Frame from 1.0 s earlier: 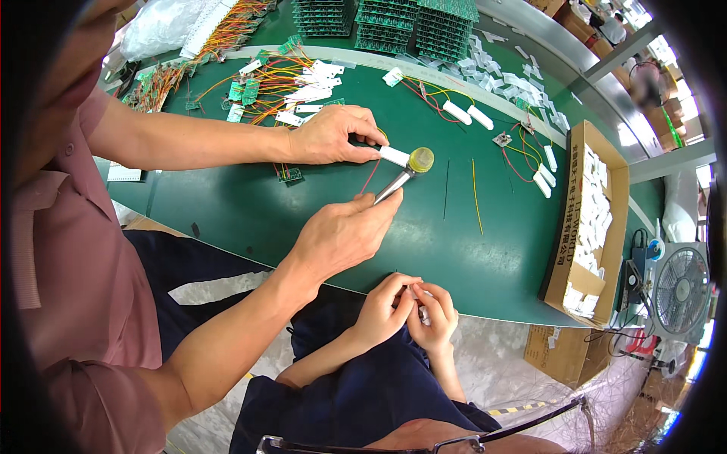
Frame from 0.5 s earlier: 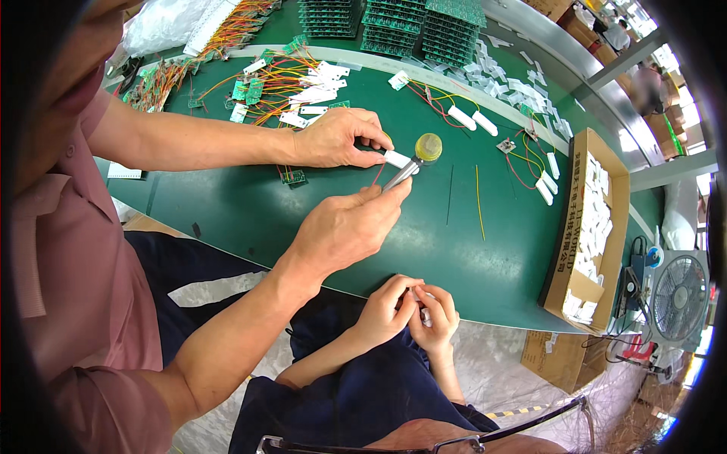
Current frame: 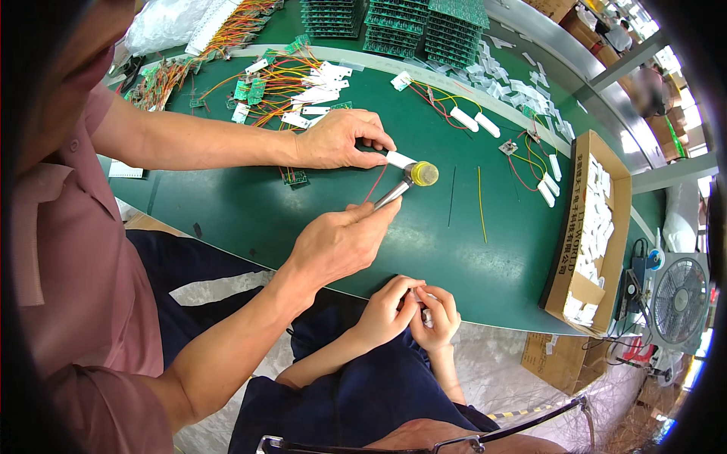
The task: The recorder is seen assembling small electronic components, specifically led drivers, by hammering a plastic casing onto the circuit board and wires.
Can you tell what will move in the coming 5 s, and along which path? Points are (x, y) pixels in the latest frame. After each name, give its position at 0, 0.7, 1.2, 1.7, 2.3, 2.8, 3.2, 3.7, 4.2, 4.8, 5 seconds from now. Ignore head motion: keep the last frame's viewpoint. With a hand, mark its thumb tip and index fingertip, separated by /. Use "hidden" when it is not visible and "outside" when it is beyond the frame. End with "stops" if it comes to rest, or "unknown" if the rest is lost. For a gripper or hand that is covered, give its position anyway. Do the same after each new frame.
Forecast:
white plastic casing with wired circuit board: (420, 303) (421, 305) (420, 304) (422, 305) (415, 286) (414, 292) (425, 304) (417, 296) (419, 285) (430, 267) (437, 250)
left hand: (412, 295)/(422, 283) (413, 295)/(422, 284) (413, 295)/(422, 284) (413, 297)/(422, 285) (402, 291)/(411, 272) (397, 298)/(404, 276) (403, 314)/(409, 282) (400, 303)/(408, 279) (405, 285)/(412, 266) (418, 265)/(424, 249) (427, 252)/(434, 235)
right hand: (415, 300)/(420, 291) (414, 301)/(420, 292) (415, 303)/(421, 291) (414, 303)/(421, 290) (406, 296)/(429, 276) (400, 302)/(423, 276) (405, 313)/(429, 288) (405, 304)/(424, 284) (408, 294)/(420, 273) (419, 278)/(431, 251) (429, 261)/(442, 234)

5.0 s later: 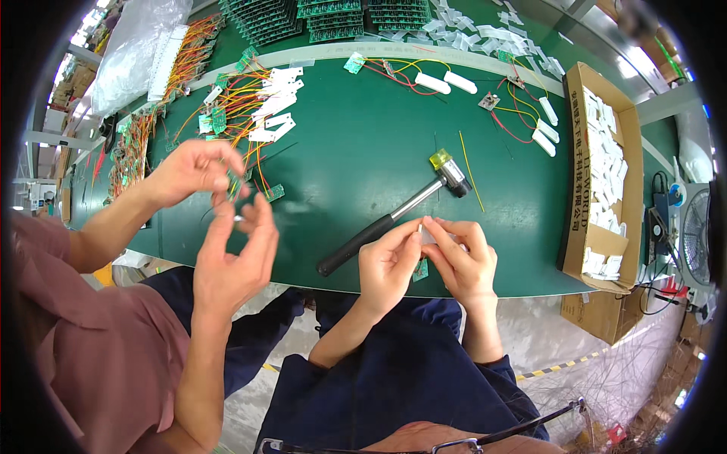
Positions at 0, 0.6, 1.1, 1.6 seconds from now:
right hand: (422, 247)/(426, 219) (422, 239)/(428, 217) (437, 245)/(437, 220) (441, 248)/(439, 222)

